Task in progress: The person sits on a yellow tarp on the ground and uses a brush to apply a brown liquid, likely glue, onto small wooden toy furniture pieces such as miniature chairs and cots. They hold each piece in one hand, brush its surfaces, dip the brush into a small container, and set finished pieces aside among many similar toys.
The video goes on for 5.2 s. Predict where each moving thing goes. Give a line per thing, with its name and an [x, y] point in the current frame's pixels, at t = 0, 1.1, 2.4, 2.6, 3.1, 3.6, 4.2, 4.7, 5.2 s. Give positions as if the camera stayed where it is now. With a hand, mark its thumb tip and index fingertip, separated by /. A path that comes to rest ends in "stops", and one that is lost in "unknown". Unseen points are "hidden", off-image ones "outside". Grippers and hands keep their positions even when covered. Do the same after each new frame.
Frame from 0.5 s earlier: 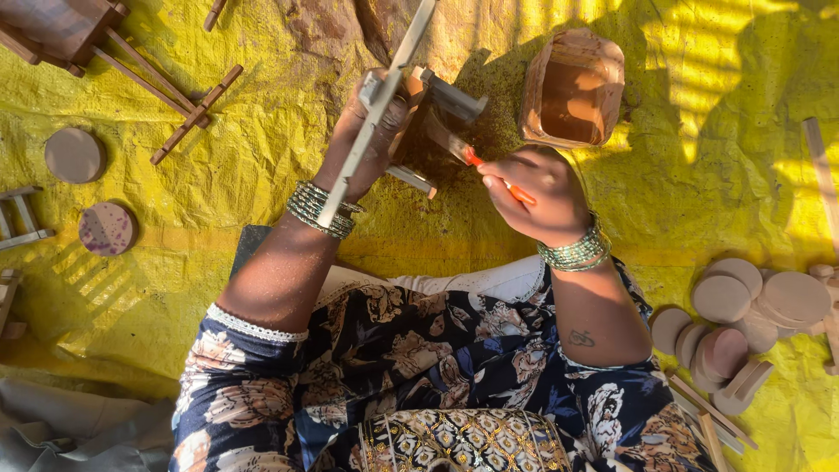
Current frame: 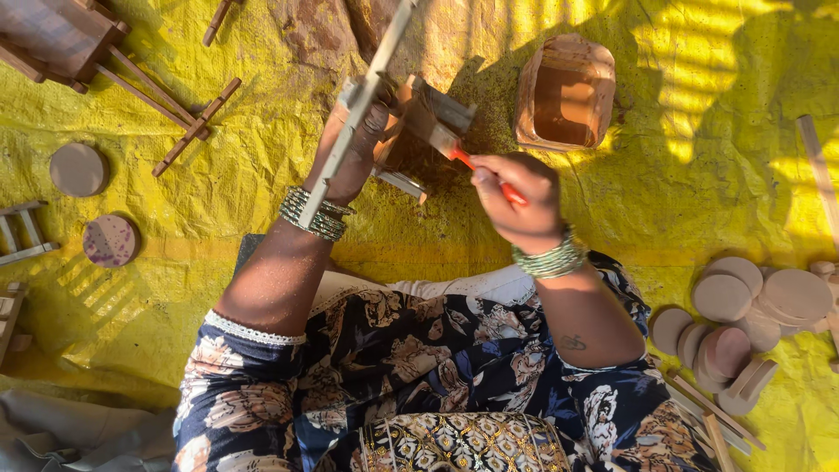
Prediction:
wooden toy cart with pale rails: [400, 123] [413, 134] [368, 137] [370, 138] [373, 147] [372, 146] [370, 150] stops
orange-handled paintbrush: [469, 161] [484, 154] [419, 145] [457, 156] [433, 180] [430, 200] [416, 189] [403, 199] [400, 211]
left hand: [380, 112]/[387, 96] [397, 119]/[397, 102] [233, 74]/[257, 100] [224, 75]/[251, 108] [240, 80]/[262, 109] [245, 81]/[260, 107] [243, 80]/[256, 109] [246, 78]/[260, 108] [255, 81]/[269, 109]
right hand: [478, 168]/[477, 159] [490, 161]/[488, 150] [432, 156]/[427, 146] [454, 157]/[452, 151] [440, 174]/[435, 175] [422, 198]/[424, 199] [428, 204]/[423, 194] [404, 208]/[402, 198] [391, 215]/[393, 209]

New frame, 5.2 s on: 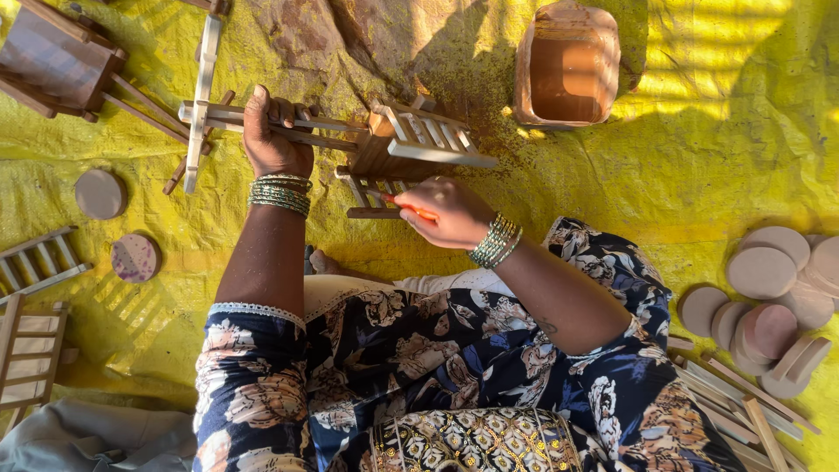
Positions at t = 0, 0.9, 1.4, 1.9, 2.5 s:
wooden toy cart with pale rails: [374, 149] [382, 146] [385, 146] [391, 135] [344, 104]
orange-handled paintbrush: [406, 206] [388, 199] [387, 192] [409, 184] [391, 196]
left hand: [253, 91]/[270, 116] [270, 86]/[282, 113] [275, 86]/[283, 112] [280, 87]/[299, 107] [202, 98]/[246, 91]
right hand: [398, 211]/[400, 204] [397, 209]/[394, 199] [399, 207]/[396, 194] [411, 200]/[408, 193] [416, 237]/[400, 215]

